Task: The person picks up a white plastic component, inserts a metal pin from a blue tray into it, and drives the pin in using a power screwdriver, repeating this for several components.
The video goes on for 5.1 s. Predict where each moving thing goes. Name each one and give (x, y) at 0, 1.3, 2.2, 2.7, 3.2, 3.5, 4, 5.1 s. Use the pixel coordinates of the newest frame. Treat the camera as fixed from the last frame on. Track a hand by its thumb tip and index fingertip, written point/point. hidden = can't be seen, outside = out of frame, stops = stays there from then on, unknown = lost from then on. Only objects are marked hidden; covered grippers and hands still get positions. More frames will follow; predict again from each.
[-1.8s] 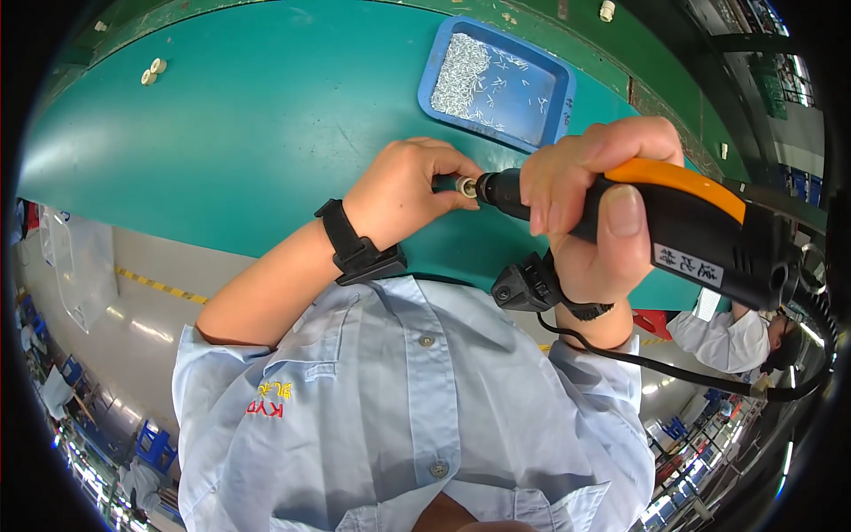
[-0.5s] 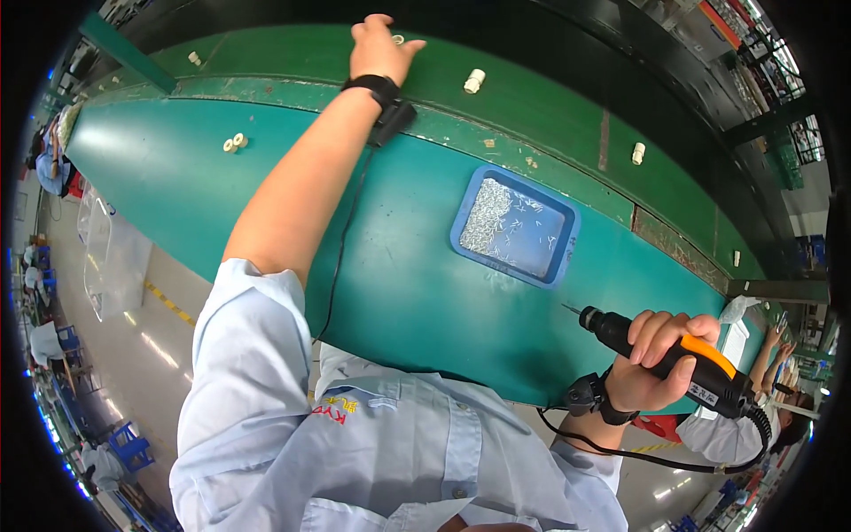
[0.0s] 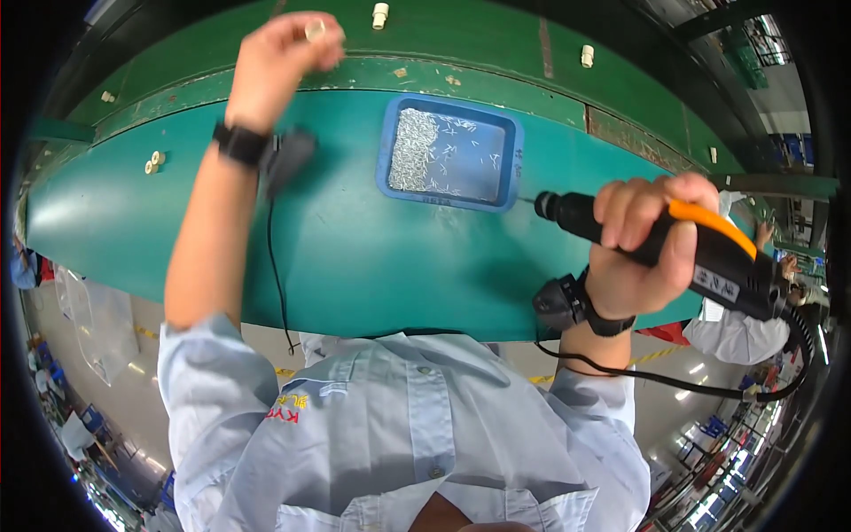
black and orange power screwdriver: (665, 242) (576, 364) (519, 295) (501, 288) (614, 196) (617, 213) (615, 288) (592, 364)
white plastic component: (315, 31) (422, 260) (437, 252) (434, 255) (430, 261) (430, 261) (430, 261) hidden
left hand: (329, 42)/(330, 32) (442, 277)/(445, 266) (439, 266)/(438, 244) (439, 267)/(439, 248) (439, 281)/(435, 244) (443, 241)/(443, 214) (455, 239)/(465, 229) (443, 272)/(433, 257)
right hand: (690, 232)/(675, 176) (647, 438)/(638, 355) (480, 282)/(486, 226) (466, 283)/(464, 227) (589, 159)/(573, 143) (621, 187)/(590, 159) (717, 292)/(684, 247) (670, 350)/(631, 281)

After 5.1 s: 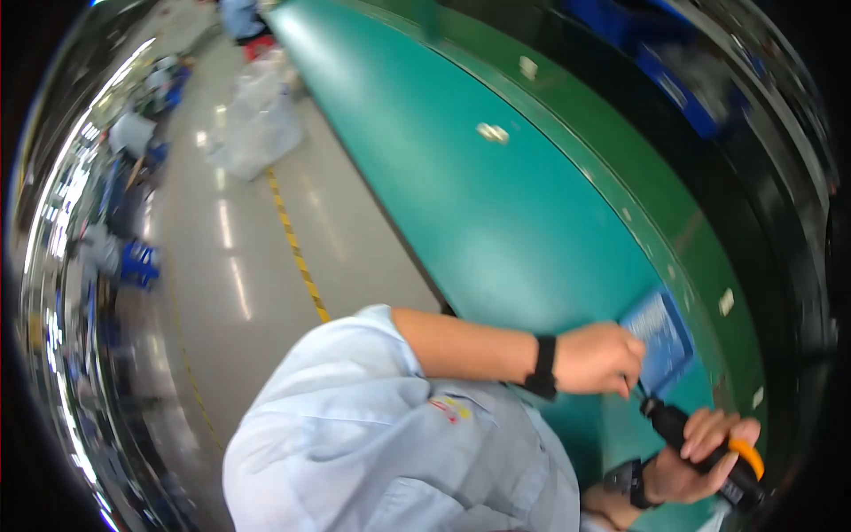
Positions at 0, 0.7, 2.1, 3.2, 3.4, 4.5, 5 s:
black and orange power screwdriver: (702, 450) (695, 417) (722, 440) (724, 429) (730, 418) (736, 384) (733, 398)
white plastic component: hidden (597, 376) (599, 349) (659, 194) stops
white plastic component: (528, 66) (528, 66) (528, 66) (548, 94) (543, 88) (624, 368) (624, 368)
left hand: (617, 390)/(621, 378) (594, 383)/(608, 375) (596, 355)/(605, 346) (551, 94)/(552, 91) (551, 94)/(548, 89) (628, 366)/(641, 341) (656, 340)/(656, 337)
right hand: (736, 444)/(733, 419) (706, 414)/(703, 390) (713, 420)/(718, 397) (740, 413)/(744, 406) (743, 403)/(748, 391) (750, 359)/(745, 349) (751, 383)/(746, 367)

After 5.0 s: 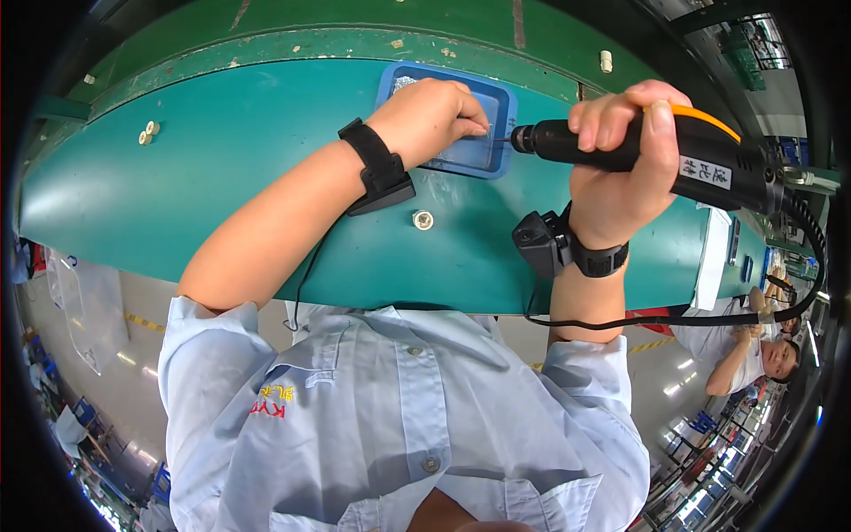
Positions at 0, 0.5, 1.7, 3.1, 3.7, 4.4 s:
black and orange power screwdriver: (645, 152) (649, 240) (538, 222) (598, 236) (564, 241) (569, 216)
small metal pin: hidden hidden hidden (442, 198) (405, 220) hidden
left hand: (477, 132)/(475, 128) (458, 196)/(462, 186) (445, 231)/(446, 208) (449, 209)/(458, 183) (443, 222)/(442, 197) (438, 225)/(448, 205)
right hand: (663, 114)/(633, 93) (742, 275)/(701, 198) (526, 209)/(510, 171) (682, 269)/(638, 187) (608, 257)/(567, 173) (530, 196)/(518, 162)

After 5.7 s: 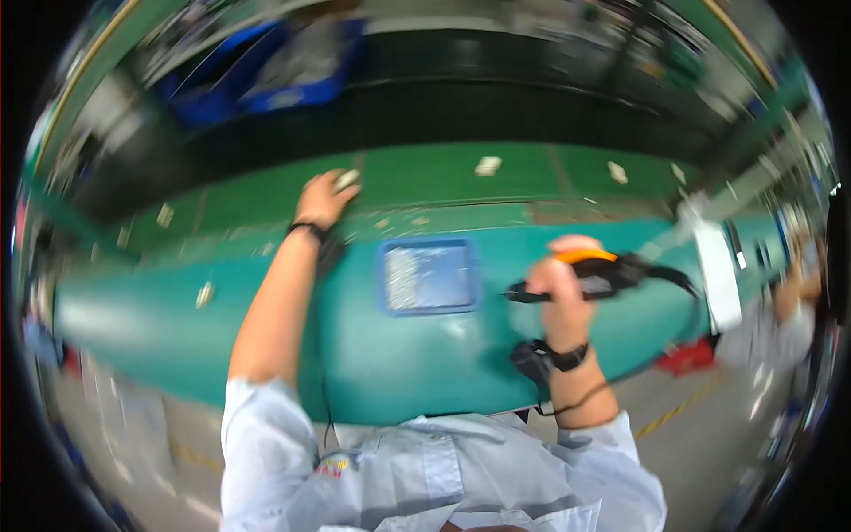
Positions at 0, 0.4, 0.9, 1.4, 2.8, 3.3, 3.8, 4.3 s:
black and orange power screwdriver: (582, 279) (527, 225) (509, 225) (499, 218) (550, 223) (486, 210) (520, 196) (577, 201)
white plastic component: (347, 178) (418, 188) stops
left hand: (353, 191)/(343, 178) (355, 308)/(352, 290) (363, 428)/(370, 420) (372, 407)/(377, 400) (387, 372)/(392, 361) (413, 388)/(418, 376) (400, 436)/(406, 431) outside
right hand: (549, 262)/(560, 245) (500, 235)/(529, 202) (491, 244)/(523, 208) (483, 248)/(514, 213) (512, 223)/(522, 214) (476, 229)/(494, 221) (493, 213)/(505, 205) (529, 206)/(535, 199)

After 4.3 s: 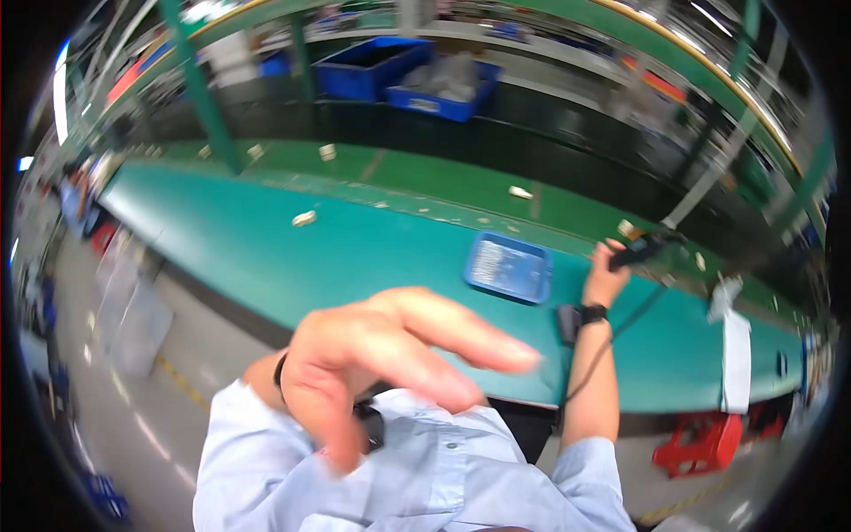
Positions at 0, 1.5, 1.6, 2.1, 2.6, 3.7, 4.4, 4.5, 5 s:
black and orange power screwdriver: (638, 250) (641, 250) (646, 255) (636, 263) (634, 261) (650, 270) (635, 261) (632, 253) (603, 240)
white plastic component: (327, 152) (327, 152) (327, 152) (327, 152) (327, 152) (327, 152) (447, 199) (490, 275) (512, 324)
left hand: (402, 469)/(490, 395) (458, 269)/(467, 266) (456, 268)/(465, 264) (447, 277)/(456, 273) (422, 269)/(426, 263) (370, 169)/(344, 160) (451, 204)/(451, 196) (490, 287)/(494, 270) (511, 341)/(518, 326)
right hand: (602, 244)/(607, 241) (610, 245)/(609, 247) (610, 246)/(609, 248) (604, 251)/(605, 252) (581, 262)/(632, 231) (644, 256)/(651, 248) (628, 257)/(634, 238) (623, 249)/(626, 232) (580, 226)/(586, 221)

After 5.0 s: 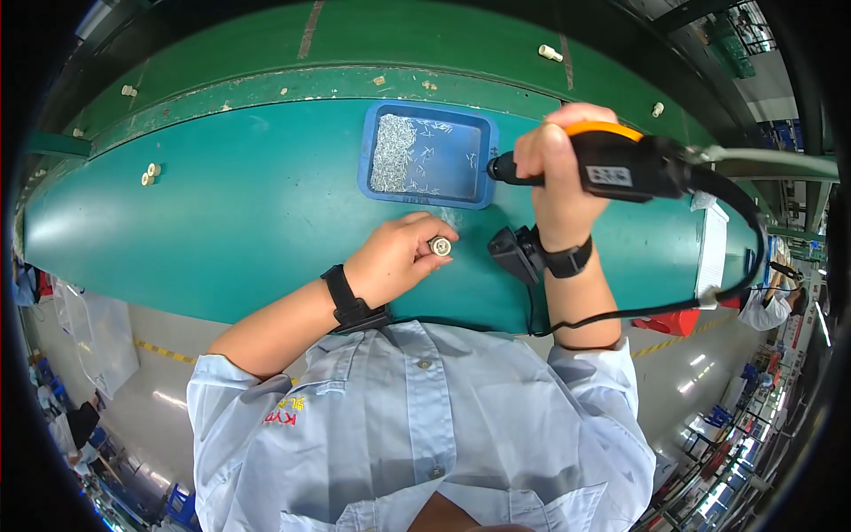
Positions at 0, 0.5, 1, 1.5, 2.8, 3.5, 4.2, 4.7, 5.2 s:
black and orange power screwdriver: (592, 162) (618, 245) (607, 305) (598, 315) (515, 273) (508, 247) (642, 297) (661, 312) hidden
left hand: (443, 261)/(451, 241) (458, 215)/(465, 193) (459, 246)/(463, 235) (484, 256)/(474, 241) (476, 231)/(467, 221) (324, 457)/(333, 413) (332, 452)/(347, 411) (335, 458)/(353, 412) (326, 410)/(360, 379)
right hand: (549, 128)/(560, 118) (616, 226)/(609, 187) (652, 354)/(651, 276) (651, 306)/(646, 280) (654, 265)/(644, 244) (646, 206)/(632, 185) (661, 278)/(655, 240) (664, 316)/(664, 247) unknown

